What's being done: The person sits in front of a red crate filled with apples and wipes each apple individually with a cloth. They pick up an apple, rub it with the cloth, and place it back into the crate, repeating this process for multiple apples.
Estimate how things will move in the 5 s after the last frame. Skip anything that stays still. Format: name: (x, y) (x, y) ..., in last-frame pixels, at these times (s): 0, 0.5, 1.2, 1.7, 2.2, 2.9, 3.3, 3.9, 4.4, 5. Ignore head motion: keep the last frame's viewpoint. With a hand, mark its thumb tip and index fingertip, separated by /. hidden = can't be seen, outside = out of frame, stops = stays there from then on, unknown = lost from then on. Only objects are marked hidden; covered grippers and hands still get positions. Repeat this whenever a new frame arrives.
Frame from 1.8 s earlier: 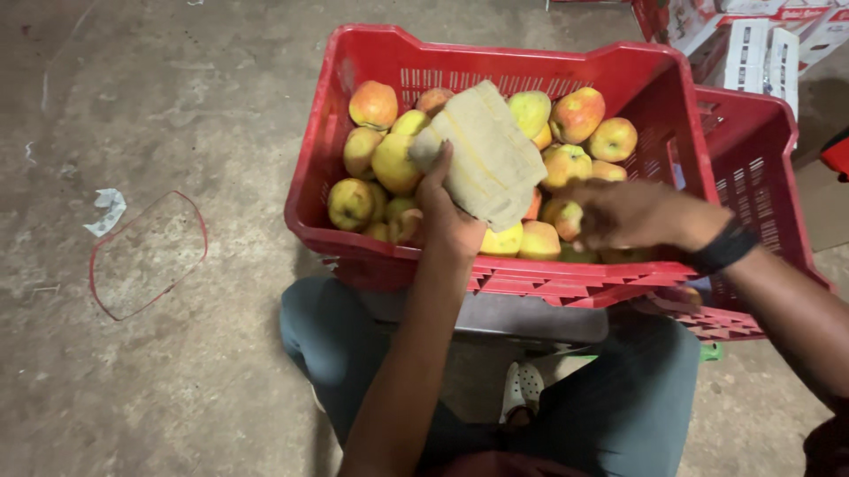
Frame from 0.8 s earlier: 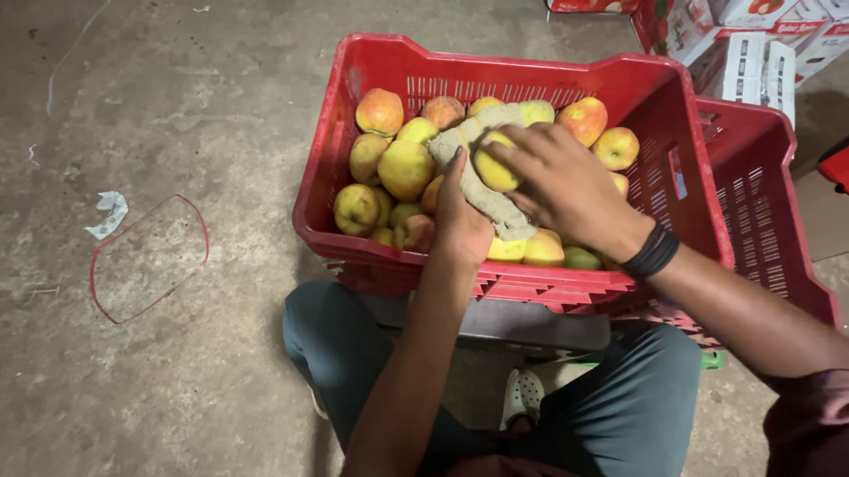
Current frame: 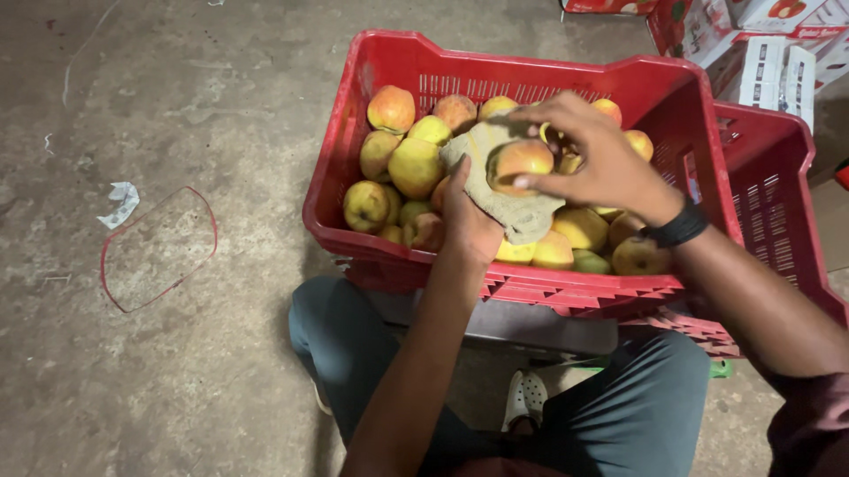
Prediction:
yellow apple with red blush: (521, 167) (519, 138) (501, 167) (516, 179) (517, 175) (514, 168) (516, 140) (518, 138) (529, 175) (531, 172)
right hand: (523, 188)/(512, 120) (528, 181)/(514, 133) (523, 197)/(514, 136) (530, 206)/(512, 144) (531, 192)/(519, 137) (520, 198)/(507, 135) (529, 176)/(518, 116) (531, 174)/(527, 112) (539, 187)/(520, 148) (530, 175)/(524, 148)

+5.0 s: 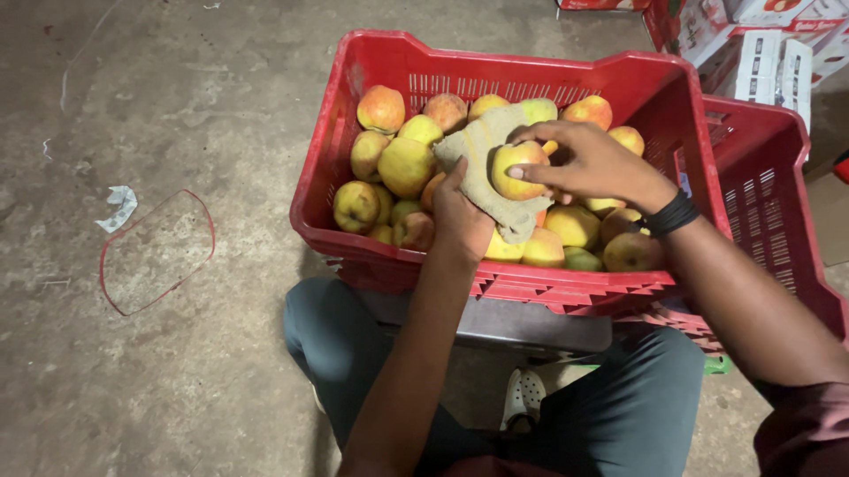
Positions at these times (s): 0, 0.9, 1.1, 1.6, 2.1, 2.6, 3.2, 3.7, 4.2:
beige cloth: (486, 172) (488, 181) (494, 177) (493, 180) (482, 154) (500, 191) (502, 183) (488, 169) (498, 159)
yellow apple with red blush: (520, 170) (505, 161) (507, 133) (511, 147) (506, 186) (498, 161) (510, 140) (508, 174) (497, 184)
right hand: (517, 173)/(512, 145) (515, 190)/(510, 132) (516, 176)/(515, 119) (517, 173)/(512, 114) (529, 191)/(501, 155) (524, 174)/(512, 120) (522, 178)/(522, 108) (516, 197)/(496, 137) (519, 205)/(494, 142)

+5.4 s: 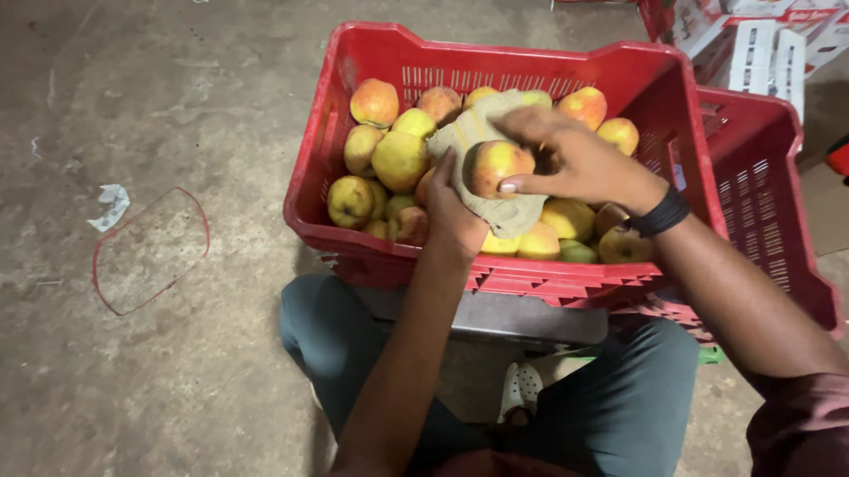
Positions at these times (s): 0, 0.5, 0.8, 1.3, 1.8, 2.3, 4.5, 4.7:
beige cloth: (488, 159) (483, 178) (477, 168) (479, 165) (484, 167) (497, 179) (500, 161) (466, 140)
yellow apple with red blush: (500, 168) (505, 157) (506, 160) (507, 170) (512, 160) (511, 125) (714, 57) (775, 163)
left hand: (452, 152)/(486, 138) (450, 152)/(475, 134) (451, 153)/(473, 134) (447, 154)/(468, 133) (449, 152)/(470, 131) (453, 150)/(484, 135) (447, 150)/(475, 131) (432, 146)/(447, 126)
right hand: (505, 195)/(491, 124) (498, 182)/(502, 115) (500, 192)/(496, 124) (505, 195)/(488, 141) (518, 177)/(498, 128) (507, 169)/(520, 108) (682, 99)/(726, 44) (767, 189)/(796, 165)

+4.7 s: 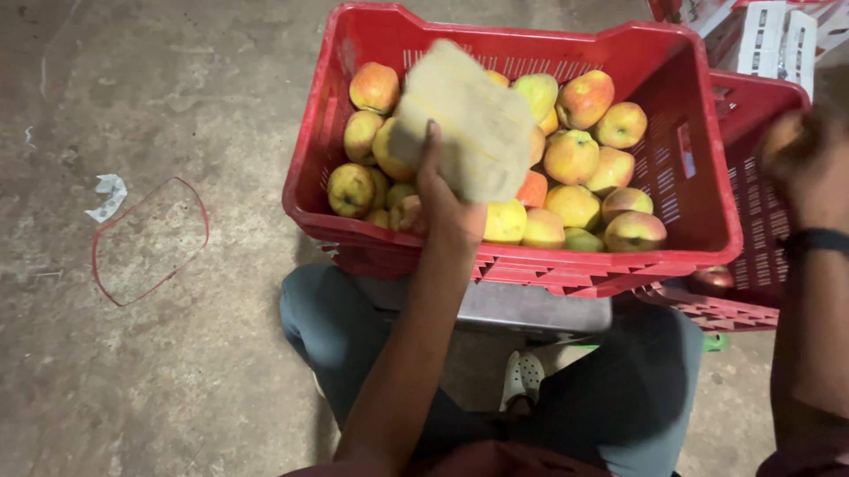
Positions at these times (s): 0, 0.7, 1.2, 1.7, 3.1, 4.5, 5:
beige cloth: (464, 122) (444, 125) (432, 116) (492, 144) (489, 175) (500, 186) (506, 186)
large yellow and orange-red apple: (501, 220) (501, 220) (500, 205) (579, 136) (501, 146) (510, 149) (525, 175)
left hand: (429, 129)/(444, 108) (416, 138)/(427, 116) (397, 140)/(415, 118) (458, 126)/(492, 112) (451, 137)/(488, 118) (463, 139)/(495, 127) (475, 141)/(506, 131)
right hand: (778, 168)/(810, 143) (718, 144)/(725, 133) (508, 234)/(490, 182) (620, 100)/(581, 123) (528, 193)/(494, 129) (527, 175)/(526, 101) (542, 159)/(531, 147)

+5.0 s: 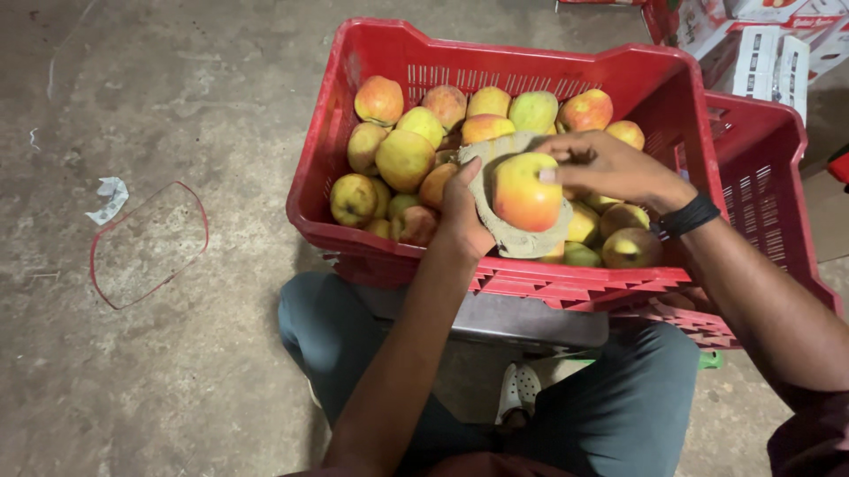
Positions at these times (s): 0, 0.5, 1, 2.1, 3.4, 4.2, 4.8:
beige cloth: (507, 201) (507, 206) (510, 199) (508, 200) (507, 195) (515, 198) (520, 214)
large yellow and orange-red apple: (527, 191) (526, 172) (523, 158) (533, 185) (528, 174) (526, 185) (530, 184)
left hand: (478, 157)/(508, 149) (476, 156)/(505, 150) (468, 155)/(501, 145) (474, 149)/(507, 139) (456, 154)/(490, 138) (468, 154)/(502, 145) (481, 159)/(512, 150)
right hand: (543, 176)/(532, 164) (547, 198)/(530, 137) (536, 176)/(531, 125) (533, 166)/(528, 144) (536, 179)/(530, 144) (535, 164)/(530, 153) (536, 194)/(524, 145)

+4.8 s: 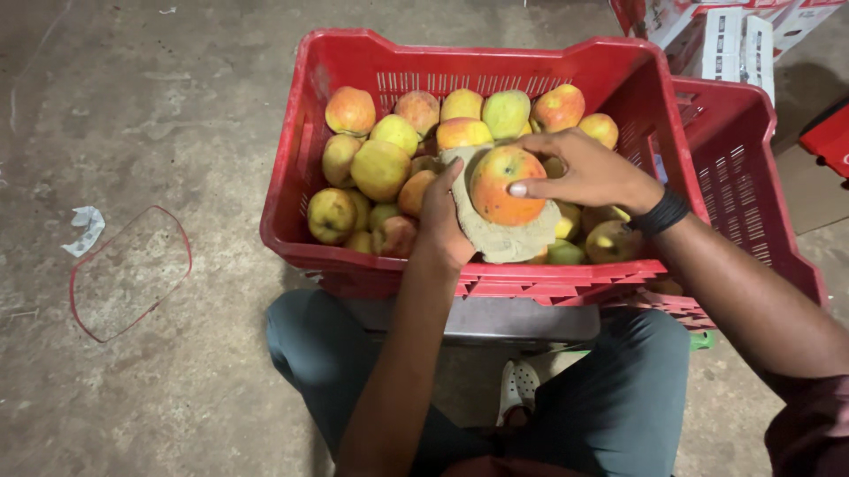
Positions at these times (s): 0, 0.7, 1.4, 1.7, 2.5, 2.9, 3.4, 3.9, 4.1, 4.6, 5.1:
beige cloth: (501, 215) (494, 210) (499, 217) (488, 198) (508, 221) (507, 217) (501, 215) (500, 223) (502, 219) (487, 218) (497, 226)
large yellow and orange-red apple: (508, 186) (509, 192) (509, 181) (510, 193) (514, 182) (507, 164) (518, 182) (506, 186) (520, 186) (502, 170) (511, 203)
right hand: (514, 196)/(499, 147) (514, 211)/(492, 154) (510, 188)/(498, 151) (538, 129)/(515, 146) (529, 142)/(546, 171) (514, 197)/(498, 131) (532, 145)/(518, 145) (524, 224)/(491, 155) (527, 188)/(513, 153) (513, 212)/(503, 130) (520, 164)/(530, 182)

